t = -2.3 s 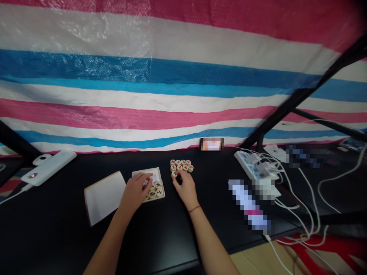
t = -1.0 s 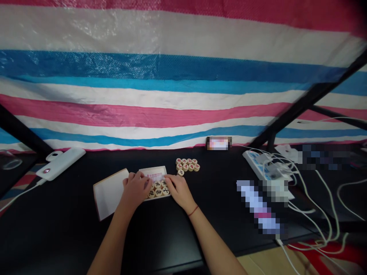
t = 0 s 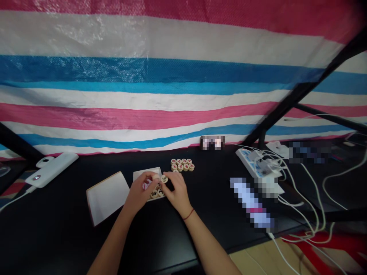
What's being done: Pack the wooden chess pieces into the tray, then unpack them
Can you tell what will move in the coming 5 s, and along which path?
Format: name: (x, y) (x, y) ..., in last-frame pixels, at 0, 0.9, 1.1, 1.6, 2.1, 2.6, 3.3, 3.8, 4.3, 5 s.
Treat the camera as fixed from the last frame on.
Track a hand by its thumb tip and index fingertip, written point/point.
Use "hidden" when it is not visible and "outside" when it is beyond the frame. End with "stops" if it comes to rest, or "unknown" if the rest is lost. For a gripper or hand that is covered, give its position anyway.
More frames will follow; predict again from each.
round wooden chess piece: (164, 179) (182, 174) (182, 175) hidden hidden hidden hidden hidden hidden hidden
round wooden chess piece: (156, 178) (152, 175) (161, 182) (182, 174) stops
round wooden chess piece: hidden hidden hidden hidden hidden hidden hidden (160, 179) (178, 173) (188, 174)
left hand: (156, 179)/(156, 177) (153, 178)/(153, 169) (158, 184)/(164, 174) (157, 181)/(160, 171) (155, 182)/(159, 176) (142, 181)/(149, 175) (152, 184)/(152, 187) (156, 178)/(156, 176) (154, 175)/(153, 172) (155, 178)/(152, 172)
right hand: (164, 181)/(162, 174) (182, 176)/(180, 174) (165, 184)/(164, 179) (182, 176)/(180, 172) (183, 177)/(182, 173) (177, 175)/(176, 170) (160, 182)/(158, 178) (158, 188)/(159, 177) (178, 175)/(177, 169) (189, 175)/(188, 173)

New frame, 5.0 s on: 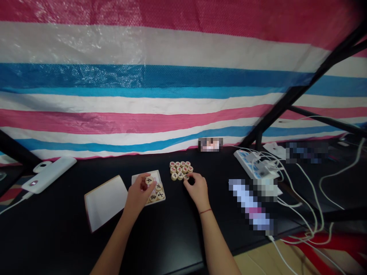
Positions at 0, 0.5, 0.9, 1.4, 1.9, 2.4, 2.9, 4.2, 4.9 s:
round wooden chess piece: (149, 180) (162, 187) (187, 177) stops
round wooden chess piece: (158, 187) (158, 187) (158, 187) (158, 187) (158, 187) (158, 187) hidden (150, 180) (165, 187)
left hand: (154, 182)/(151, 176) (160, 192)/(164, 181) (154, 185)/(156, 179) (151, 184)/(154, 176) (152, 184)/(154, 177) (153, 185)/(155, 180) (158, 186)/(157, 188) (154, 181)/(152, 174) (163, 191)/(167, 180)
right hand: (187, 178)/(187, 176) (164, 189)/(162, 185) (189, 178)/(188, 175) (187, 180)/(188, 178) (187, 179)/(186, 176) (175, 180)/(171, 178) (164, 184)/(158, 184) (192, 179)/(192, 175) (165, 189)/(164, 183)

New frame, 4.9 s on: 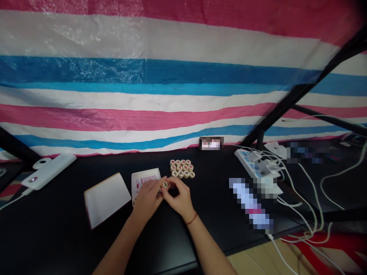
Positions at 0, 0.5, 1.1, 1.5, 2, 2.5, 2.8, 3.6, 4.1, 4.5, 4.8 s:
round wooden chess piece: (165, 185) (194, 174) stops
round wooden chess piece: hidden hidden hidden hidden hidden hidden hidden (165, 188) (181, 183) (175, 183) (175, 183)
round wooden chess piece: hidden hidden hidden hidden hidden hidden hidden (158, 187) (136, 180) (146, 185) (160, 192)
left hand: (163, 189)/(167, 178) (155, 182)/(159, 175) (149, 178)/(152, 174) (141, 187)/(140, 190) (144, 192)/(140, 195) (145, 194)/(141, 196) (145, 195)/(141, 197) (160, 186)/(159, 187) (140, 181)/(141, 176) (150, 189)/(150, 179) (159, 196)/(164, 185)
right hand: (165, 187)/(165, 181) (196, 175)/(197, 174) (193, 175)/(194, 171) (156, 186)/(156, 187) (159, 183)/(159, 188) (160, 183)/(160, 190) (161, 182)/(161, 190) (163, 189)/(162, 184) (181, 186)/(182, 185) (176, 185)/(175, 183) (158, 198)/(161, 193)

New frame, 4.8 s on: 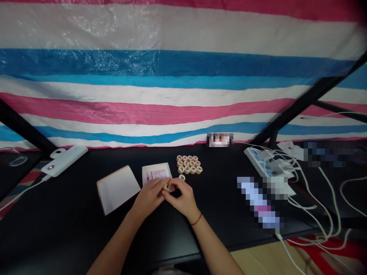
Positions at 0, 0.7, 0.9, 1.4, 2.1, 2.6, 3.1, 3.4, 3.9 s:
round wooden chess piece: (167, 186) (185, 176) (182, 177) stops
left hand: (166, 189)/(171, 179) (157, 182)/(158, 168) (157, 182)/(158, 168) (154, 181)/(158, 178) (162, 194)/(156, 188) (158, 188)/(153, 188) (154, 185)/(152, 187) (154, 183)/(152, 184) (165, 188)/(167, 186)
right hand: (166, 191)/(168, 186) (186, 179)/(185, 176) (184, 180)/(183, 178) (183, 179)/(184, 176) (164, 192)/(168, 179) (164, 192)/(168, 178) (166, 190)/(168, 179) (167, 190)/(168, 179) (166, 193)/(161, 185)

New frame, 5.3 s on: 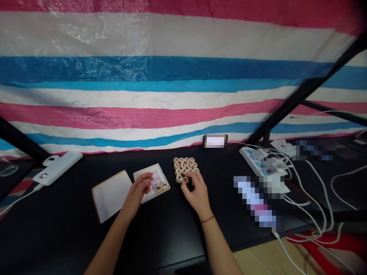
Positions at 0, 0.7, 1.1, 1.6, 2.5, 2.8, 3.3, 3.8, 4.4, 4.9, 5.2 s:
round wooden chess piece: (147, 182) (186, 177) stops
round wooden chess piece: hidden hidden hidden hidden hidden hidden (170, 187) (195, 181) (193, 180) stops
round wooden chess piece: (158, 188) hidden hidden hidden hidden hidden (163, 186) (150, 179) (163, 188) (192, 177) (196, 179)
left hand: (148, 177)/(153, 176) (161, 188)/(164, 176) (157, 188)/(161, 185) (157, 188)/(161, 185) (158, 191)/(163, 185) (161, 189)/(165, 183) (163, 189)/(164, 179) (153, 183)/(154, 174) (163, 191)/(164, 184) (166, 193)/(170, 183) (160, 189)/(165, 185)
right hand: (184, 182)/(182, 178) (185, 181)/(183, 174) (187, 182)/(187, 179) (186, 181)/(186, 178) (166, 195)/(163, 184) (164, 196)/(164, 184) (171, 188)/(171, 182) (195, 183)/(196, 180) (179, 188)/(179, 184) (190, 181)/(190, 174) (196, 182)/(198, 178)

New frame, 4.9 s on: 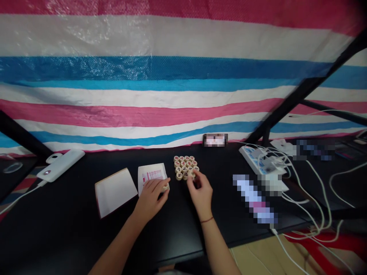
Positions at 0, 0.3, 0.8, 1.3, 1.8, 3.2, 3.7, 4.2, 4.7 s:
round wooden chess piece: (165, 184) (165, 184) (165, 184) (165, 184) hidden (159, 182) (164, 185) (167, 188) (206, 178)
left hand: (166, 190)/(171, 180) (160, 186)/(166, 182) (161, 187)/(166, 184) (161, 187)/(166, 185) (166, 186)/(166, 178) (161, 184)/(161, 179) (166, 187)/(164, 182) (168, 191)/(169, 187) (161, 187)/(163, 182)
right hand: (190, 178)/(190, 172) (196, 179)/(197, 176) (192, 180)/(194, 177) (192, 179)/(193, 176) (176, 191)/(172, 183) (201, 178)/(203, 175) (199, 178)/(200, 174) (168, 194)/(167, 189) (205, 178)/(206, 176)

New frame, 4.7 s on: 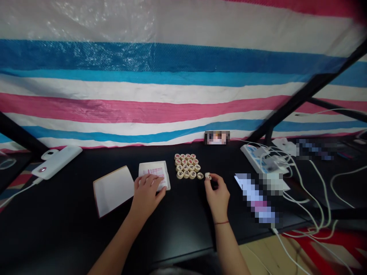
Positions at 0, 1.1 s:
round wooden chess piece: (208, 176) (199, 174)

